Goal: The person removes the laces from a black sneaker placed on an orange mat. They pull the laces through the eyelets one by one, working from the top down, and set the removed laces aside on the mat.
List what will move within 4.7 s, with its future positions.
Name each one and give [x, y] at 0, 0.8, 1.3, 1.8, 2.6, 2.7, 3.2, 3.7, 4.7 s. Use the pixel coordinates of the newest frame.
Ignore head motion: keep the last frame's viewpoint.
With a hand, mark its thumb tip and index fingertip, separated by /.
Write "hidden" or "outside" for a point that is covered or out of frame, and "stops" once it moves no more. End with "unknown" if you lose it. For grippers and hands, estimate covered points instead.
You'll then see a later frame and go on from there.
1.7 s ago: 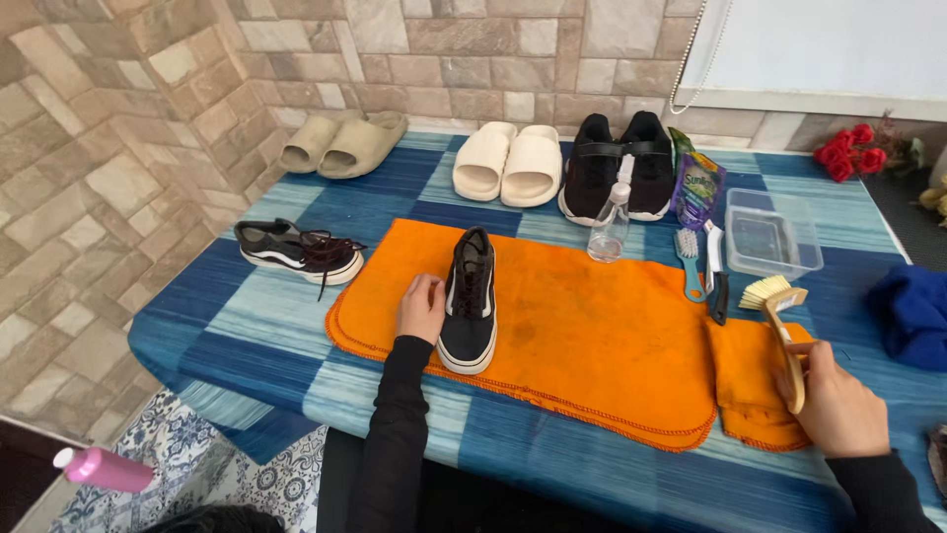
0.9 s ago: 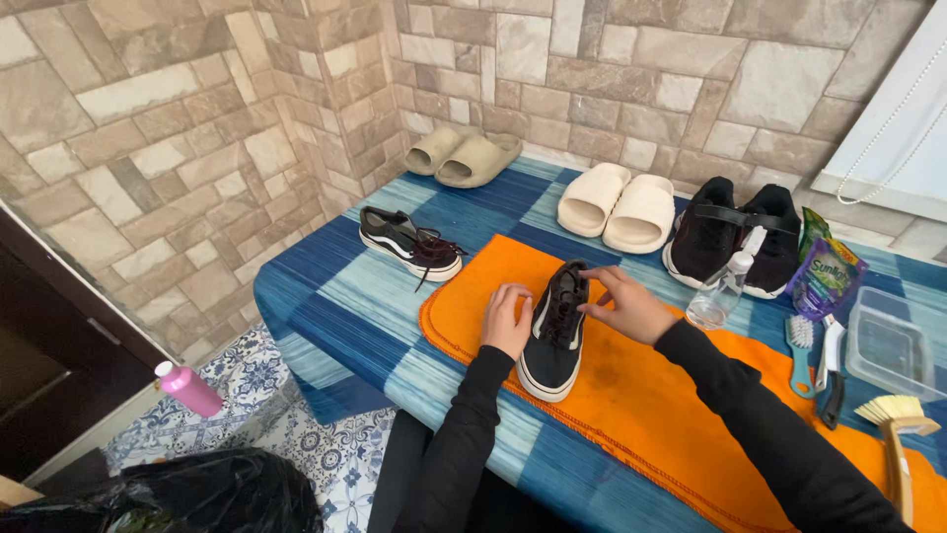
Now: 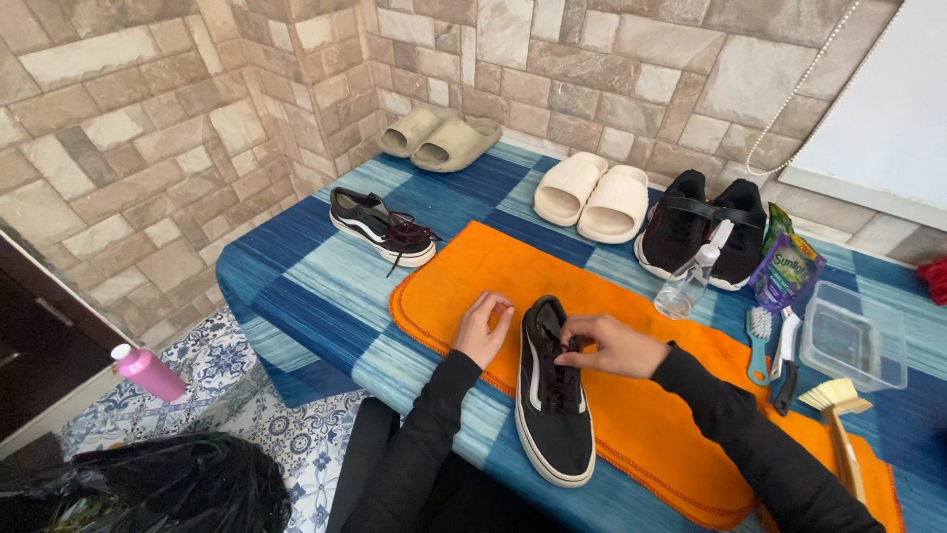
dark maroon shoelace: [558, 373] [561, 366] [556, 365] [555, 357] [557, 368] [558, 370] [558, 368] [573, 362] [563, 371]
left hand: [511, 309]/[510, 308] [540, 327]/[545, 329] [527, 318]/[536, 328] [497, 307]/[494, 309] [538, 367]/[531, 377] [529, 370]/[521, 376] [493, 356]/[494, 336] [568, 341]/[577, 319] [562, 356]/[563, 351]
right hand: [559, 357]/[568, 351] [563, 339]/[556, 335] [566, 345]/[552, 326] [587, 335]/[562, 321] [593, 347]/[589, 340] [603, 361]/[596, 352] [584, 354]/[585, 336] [586, 356]/[588, 349] [579, 356]/[587, 359]

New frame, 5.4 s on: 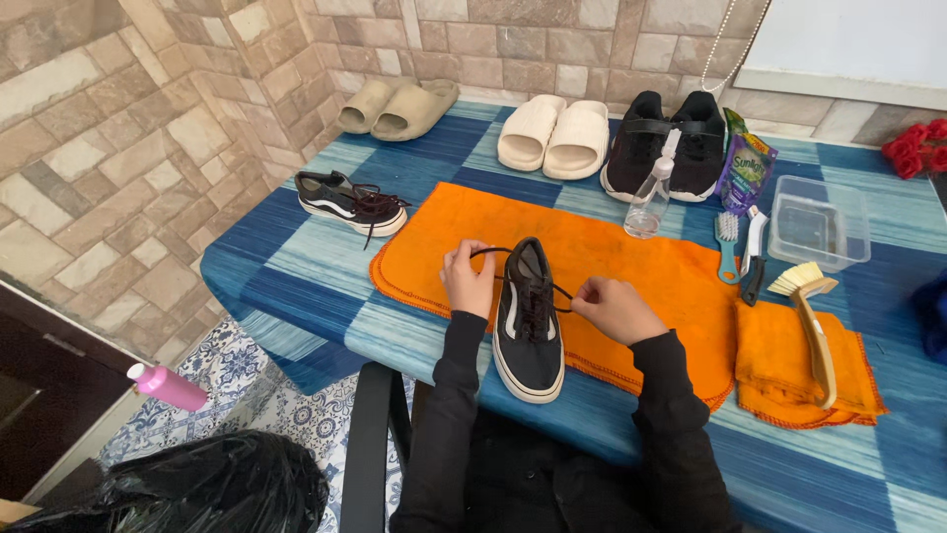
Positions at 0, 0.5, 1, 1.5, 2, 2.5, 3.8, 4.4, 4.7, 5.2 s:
black sneaker with white stripe: [528, 321] [529, 322] [529, 320] [530, 321] [530, 321] [529, 319] [535, 292] stops
dark maroon shoelace: [533, 302] [534, 302] [533, 301] [536, 301] [536, 303] [536, 304] [537, 278] stops
left hand: [493, 251]/[487, 256] [498, 263]/[499, 273] [496, 265]/[496, 276] [516, 287]/[523, 283] [511, 289]/[519, 286] [518, 284]/[518, 282] [500, 256]/[518, 253] stops
right hand: [567, 301]/[580, 305] [556, 289]/[561, 288] [561, 289]/[567, 275] [584, 296]/[587, 296] [555, 290]/[555, 282] [590, 267]/[594, 265] [520, 258]/[524, 257] [535, 247]/[533, 255] [522, 256]/[521, 249] [550, 233]/[551, 229]

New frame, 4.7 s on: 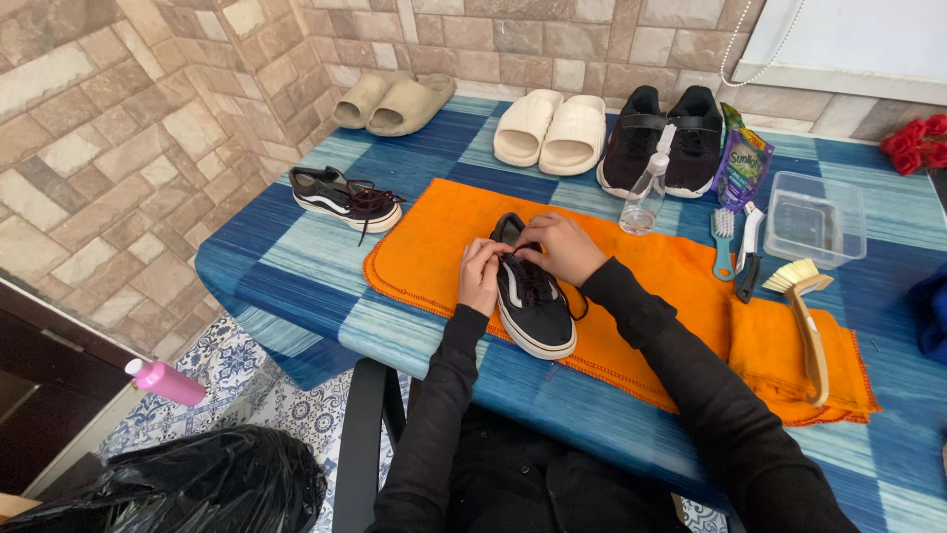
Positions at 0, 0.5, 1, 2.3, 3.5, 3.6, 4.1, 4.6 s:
dark maroon shoelace: [536, 274] [536, 271] [536, 277] [538, 269] [536, 278] [537, 273] [524, 268] [519, 261]
left hand: [494, 257]/[512, 254] [493, 258]/[512, 255] [494, 259]/[514, 254] [494, 260]/[513, 255] [516, 270]/[521, 248] [519, 270]/[522, 244] [484, 216]/[493, 222] [447, 238]/[445, 262]
right hand: [518, 255]/[518, 247] [547, 232]/[548, 227] [522, 258]/[520, 250] [560, 216]/[562, 215] [551, 286]/[551, 274] [550, 258]/[544, 256] [542, 217]/[533, 195] [543, 246]/[549, 254]

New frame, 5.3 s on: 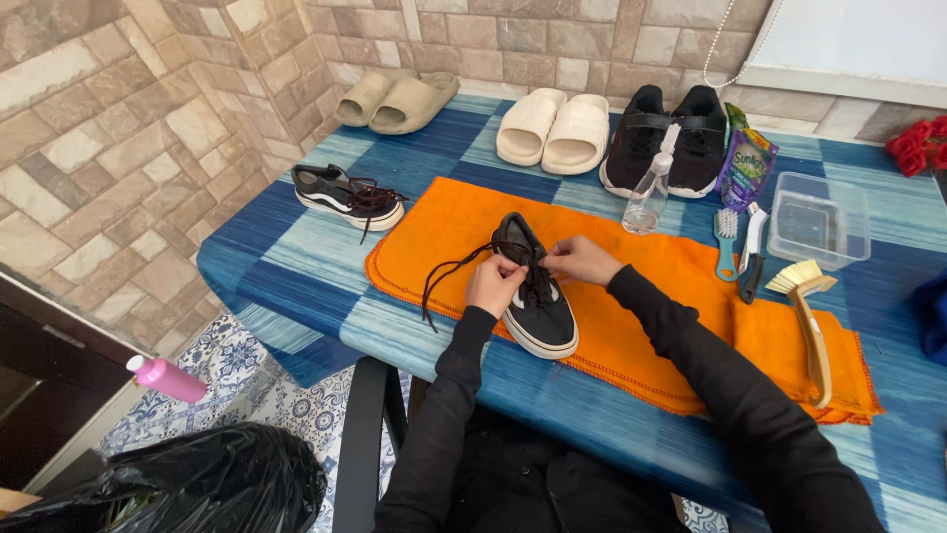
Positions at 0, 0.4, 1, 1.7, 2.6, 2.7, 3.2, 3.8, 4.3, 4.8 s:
dark maroon shoelace: [522, 264] [528, 268] [535, 275] stops
left hand: [527, 273]/[515, 275] [529, 276]/[514, 275] [529, 269]/[522, 252] [512, 265]/[510, 264] [503, 263]/[509, 265] [505, 265]/[511, 265] [505, 267]/[508, 251] [504, 268]/[493, 234] stops
right hand: [540, 265]/[547, 268] [534, 263]/[549, 265] [544, 278]/[552, 283] [551, 271]/[557, 282] [553, 268]/[563, 262] [540, 261]/[551, 254] [550, 269]/[553, 267] [572, 277]/[585, 273] [541, 263]/[547, 259] [564, 273]/[567, 268]

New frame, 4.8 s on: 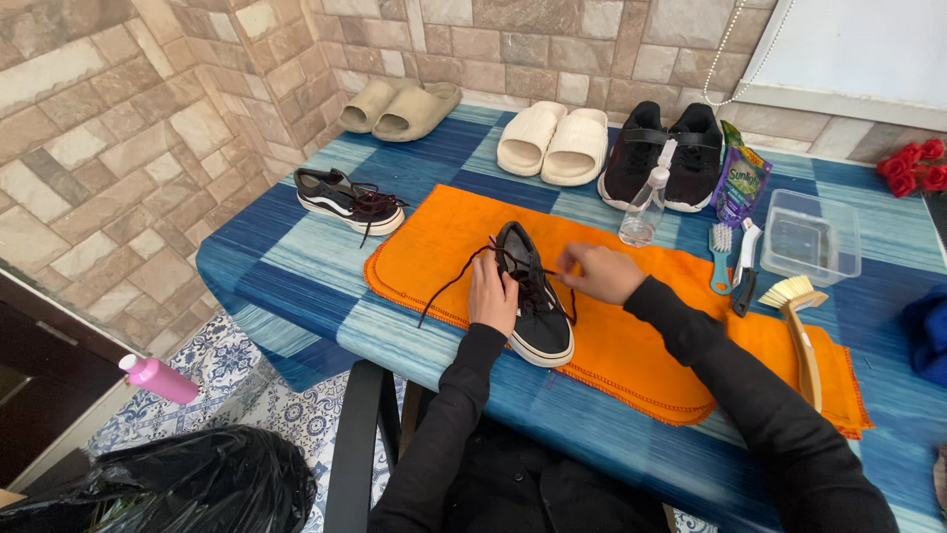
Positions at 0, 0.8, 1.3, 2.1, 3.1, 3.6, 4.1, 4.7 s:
left hand: [502, 275]/[494, 247] [503, 275]/[493, 247] [499, 269]/[512, 258] [515, 281]/[511, 275] [509, 279]/[507, 276] [516, 282]/[514, 274] [510, 277]/[512, 275] [514, 274]/[504, 279]
right hand: [562, 282]/[565, 276] [581, 292]/[588, 289] [583, 275]/[586, 268] [525, 286]/[529, 274] [530, 279]/[532, 269] [526, 280]/[531, 279] [523, 283]/[526, 263] [524, 282]/[524, 259]

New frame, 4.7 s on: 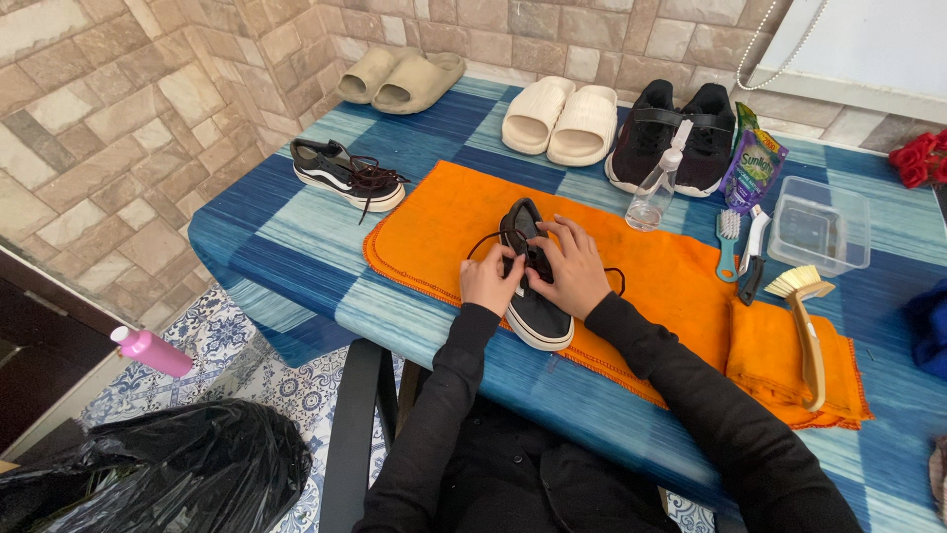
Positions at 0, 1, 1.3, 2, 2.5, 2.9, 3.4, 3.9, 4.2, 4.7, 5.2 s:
dark maroon shoelace: [525, 259] [526, 264] [524, 264] [525, 270] [538, 262] [537, 270] [540, 258] [533, 261] [517, 256] [482, 258] [491, 275]
left hand: [520, 257]/[509, 261] [519, 260]/[517, 255] [485, 242]/[486, 244] [484, 244]/[483, 244] [525, 271]/[533, 235] [507, 265]/[522, 261] [519, 270]/[531, 256] [546, 272]/[532, 234] [487, 243]/[454, 208] [460, 244]/[450, 258] [429, 257]/[422, 238]
right hand: [530, 265]/[531, 242] [530, 267]/[527, 240] [530, 267]/[527, 238] [530, 267]/[537, 252] [531, 270]/[540, 238] [553, 274]/[561, 263] [554, 234]/[539, 229] [566, 261]/[527, 274] [562, 252]/[550, 245] [546, 261]/[551, 257] [543, 267]/[554, 263]

